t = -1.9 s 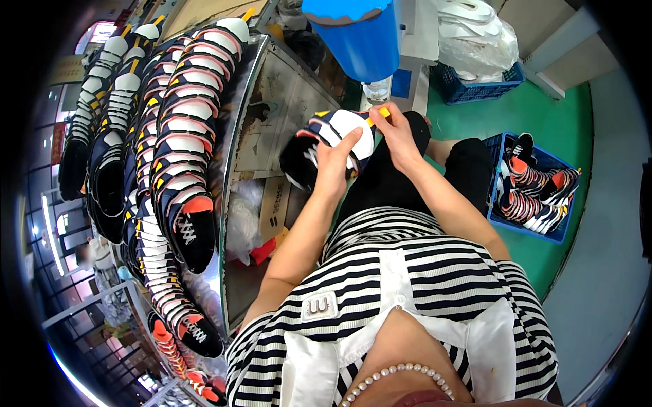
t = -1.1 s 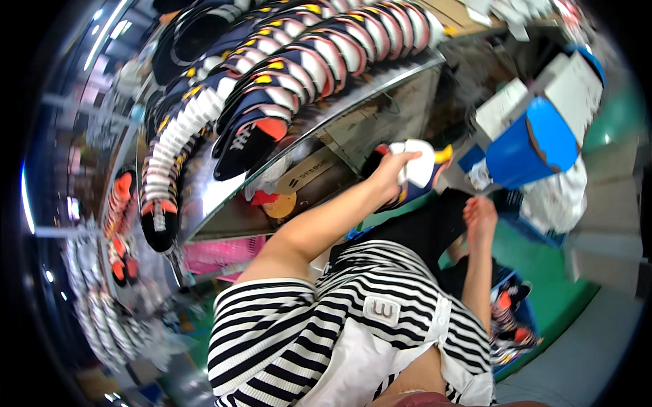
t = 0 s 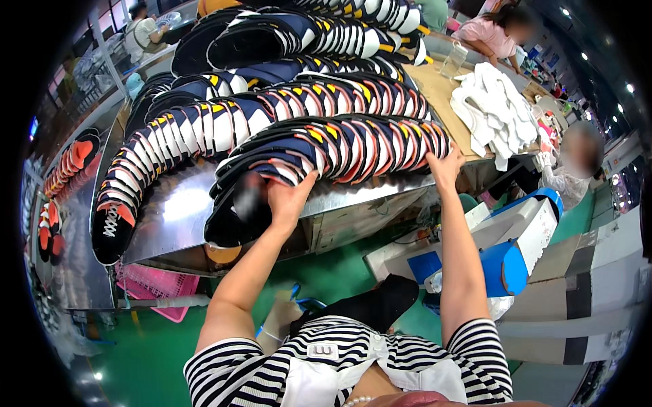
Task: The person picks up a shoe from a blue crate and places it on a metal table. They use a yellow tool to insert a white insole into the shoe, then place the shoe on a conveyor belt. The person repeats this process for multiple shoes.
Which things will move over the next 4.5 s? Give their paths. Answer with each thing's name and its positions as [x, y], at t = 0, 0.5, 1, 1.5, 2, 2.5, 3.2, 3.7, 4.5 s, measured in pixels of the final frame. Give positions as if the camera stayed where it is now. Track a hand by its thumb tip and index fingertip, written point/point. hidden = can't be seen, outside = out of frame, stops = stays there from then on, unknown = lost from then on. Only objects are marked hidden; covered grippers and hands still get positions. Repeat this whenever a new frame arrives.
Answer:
small bunch of shoe uppers: [250, 198] [206, 109] [219, 87] [233, 92] stops
long nested row of shoe uppers: [341, 148] [332, 47] [321, 57] [339, 50] stops
nested stack of shoe uppers: [416, 402] [416, 402] [416, 402] [416, 402] [416, 402] [416, 402] [439, 364] [438, 371] [414, 362]
left hand: [314, 175]/[297, 161] [278, 70]/[265, 57] [277, 72]/[276, 72] [313, 181]/[308, 160] [418, 368]/[425, 367] [429, 379]/[429, 378] [450, 372]/[452, 376] [446, 378]/[439, 384] [433, 369]/[426, 379]
right hand: [431, 156]/[456, 143] [440, 71]/[472, 71] [407, 81]/[426, 79] [461, 109]/[467, 99] [505, 398]/[506, 397] [442, 406]/outside [443, 371]/[437, 367] [447, 375]/[442, 372] [389, 383]/[380, 396]

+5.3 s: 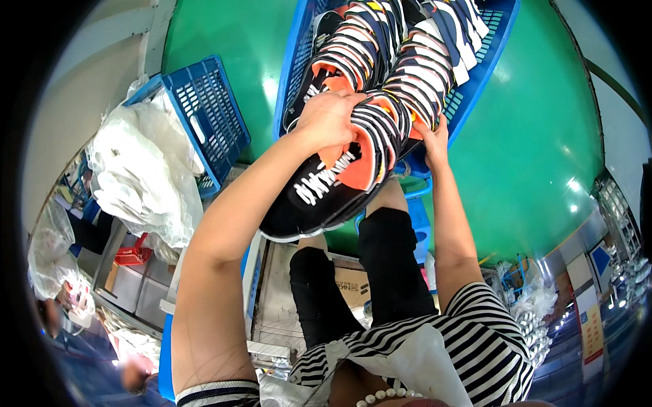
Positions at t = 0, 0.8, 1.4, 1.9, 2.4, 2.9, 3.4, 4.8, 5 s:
nested stack of shoe uppers: [362, 142] [323, 303] [334, 337] [339, 347] stops
small bunch of shoe uppers: hidden hidden hidden [347, 377] [318, 385] [318, 349] [302, 358] [311, 355] [308, 357]
left hand: [351, 132]/[363, 98] [320, 346]/[299, 335] [322, 369]/[317, 361] [343, 386]/[338, 368] [340, 388]/[321, 385] [312, 363]/[311, 352] [288, 369]/[288, 361] [311, 369]/[304, 363] [310, 372]/[301, 364]
right hand: [415, 123]/[432, 111] [330, 291]/[327, 270] [332, 347]/[318, 342] [351, 347]/[336, 343] [293, 395]/[294, 375] [290, 344]/[287, 341] [293, 362]/[280, 347] [283, 344]/[283, 338] [285, 346]/[286, 341]

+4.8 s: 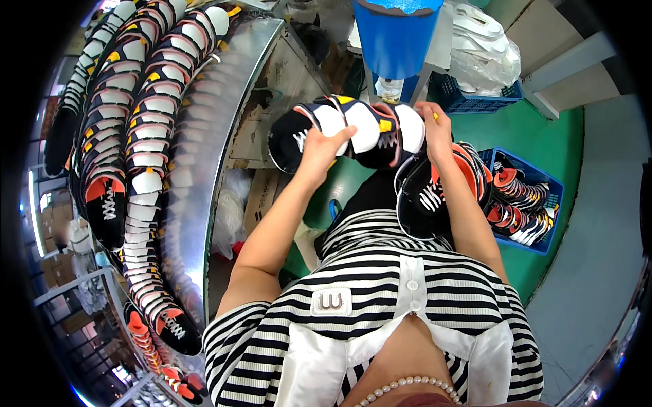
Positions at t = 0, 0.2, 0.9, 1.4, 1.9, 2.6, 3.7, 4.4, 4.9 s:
nested stack of shoe uppers: [443, 185] [443, 185] [443, 185] [443, 185] [443, 185] [443, 185] [446, 172] [446, 168] [466, 174]
small bunch of shoe uppers: [346, 132] [347, 127] [342, 116] [364, 116] [343, 122] [341, 98] [99, 224] [93, 227] [94, 229]
left hand: [356, 128]/[353, 119] [366, 126]/[361, 114] [363, 105]/[360, 103] [341, 75]/[348, 76] [364, 121]/[358, 110] [358, 80]/[361, 79] [99, 196]/[101, 197] [96, 205]/[93, 210] [429, 142]/[432, 130]
right hand: [420, 106]/[411, 106] [416, 107]/[406, 108] [385, 103]/[383, 107] [411, 83]/[406, 90] [375, 98]/[378, 103] [398, 81]/[397, 83] [461, 167]/[472, 144] [461, 169]/[473, 147] [433, 130]/[454, 100]

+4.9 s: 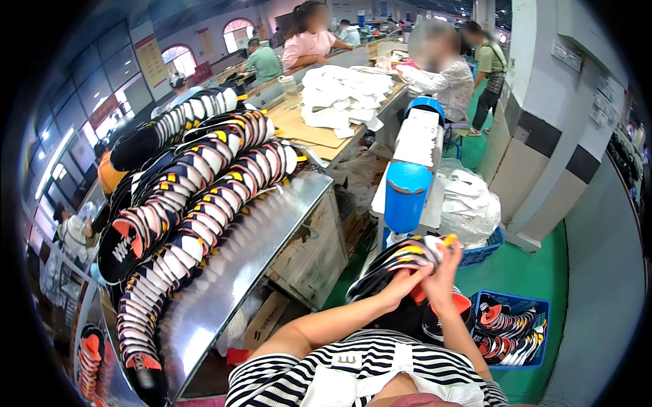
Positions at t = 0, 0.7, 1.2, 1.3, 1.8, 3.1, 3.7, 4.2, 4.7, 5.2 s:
small bunch of shoe uppers: [399, 265] [367, 259] [385, 255] [389, 263] [365, 266] [383, 249] [367, 264] [360, 229] [373, 235] [354, 255]
left hand: [422, 272]/[425, 267] [371, 245]/[371, 247] [388, 231]/[390, 234] [385, 227]/[391, 232] [388, 276]/[383, 268] [386, 233]/[387, 231] [385, 268]/[382, 260] [383, 244]/[374, 232] [381, 236]/[378, 231] [338, 253]/[341, 254]
right hand: [425, 267]/[440, 245] [386, 259]/[393, 254] [404, 239]/[402, 245] [407, 237]/[404, 242] [408, 255]/[401, 261] [404, 240]/[404, 246] [401, 249]/[395, 258] [402, 245]/[401, 247] [403, 235]/[401, 239] [448, 308]/[446, 283]

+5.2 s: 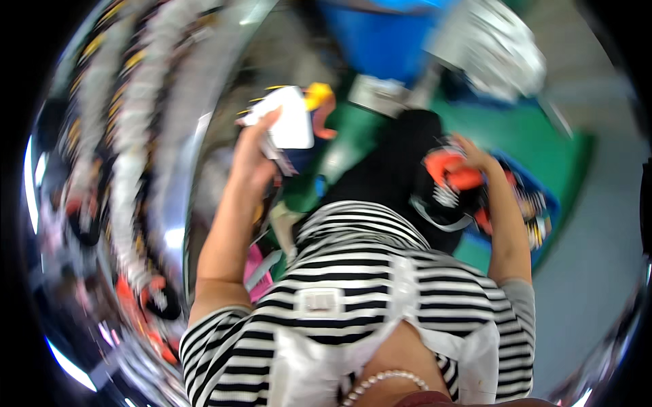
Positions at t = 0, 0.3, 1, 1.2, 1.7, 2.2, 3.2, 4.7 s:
nested stack of shoe uppers: [448, 181] [452, 177] [452, 183] [431, 181] [440, 190] [469, 197] [460, 181] [460, 181]
small bunch of shoe uppers: [285, 127] [96, 274] [81, 208] [84, 238] [84, 231] stops
small bunch of shoe uppers: hidden hidden hidden hidden hidden [438, 180] [356, 105] [330, 94]
left hand: [276, 110]/[287, 105] [109, 227]/[104, 219] [80, 202]/[82, 199] [100, 211]/[95, 214] [465, 160]/[456, 176] [463, 178]/[463, 179] [361, 71]/[368, 69] [320, 59]/[342, 63]
right hand: [452, 171]/[455, 135] [462, 164]/[461, 137] [478, 172]/[479, 147] [457, 169]/[467, 144] [477, 157]/[472, 155] [488, 162]/[479, 159] [392, 79]/[390, 86] [431, 107]/[444, 97]

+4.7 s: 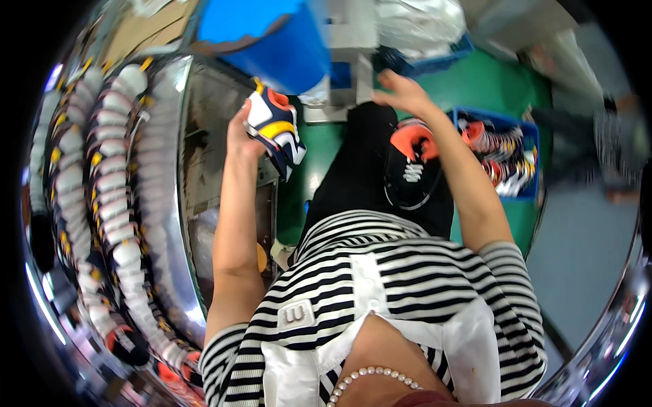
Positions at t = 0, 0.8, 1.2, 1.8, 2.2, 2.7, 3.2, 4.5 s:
nested stack of shoe uppers: [413, 158] [441, 147] [417, 148] [342, 238] [287, 176] [293, 137] [282, 173] [133, 390]
small bunch of shoe uppers: [275, 127] [121, 357] [122, 331] [122, 343] stops
left hand: [254, 100]/[275, 95] [105, 327]/[105, 328] [125, 338]/[126, 344] [340, 120]/[359, 123] [282, 117]/[290, 115] [294, 90]/[301, 88] [303, 154]/[298, 148] [156, 251]/[149, 237]
right hand: [372, 99]/[381, 83] [467, 110]/[472, 92] [447, 98]/[458, 81] [356, 130]/[385, 92] [332, 119]/[341, 105] [324, 89]/[325, 98] [359, 85]/[353, 98] [329, 109]/[328, 111]

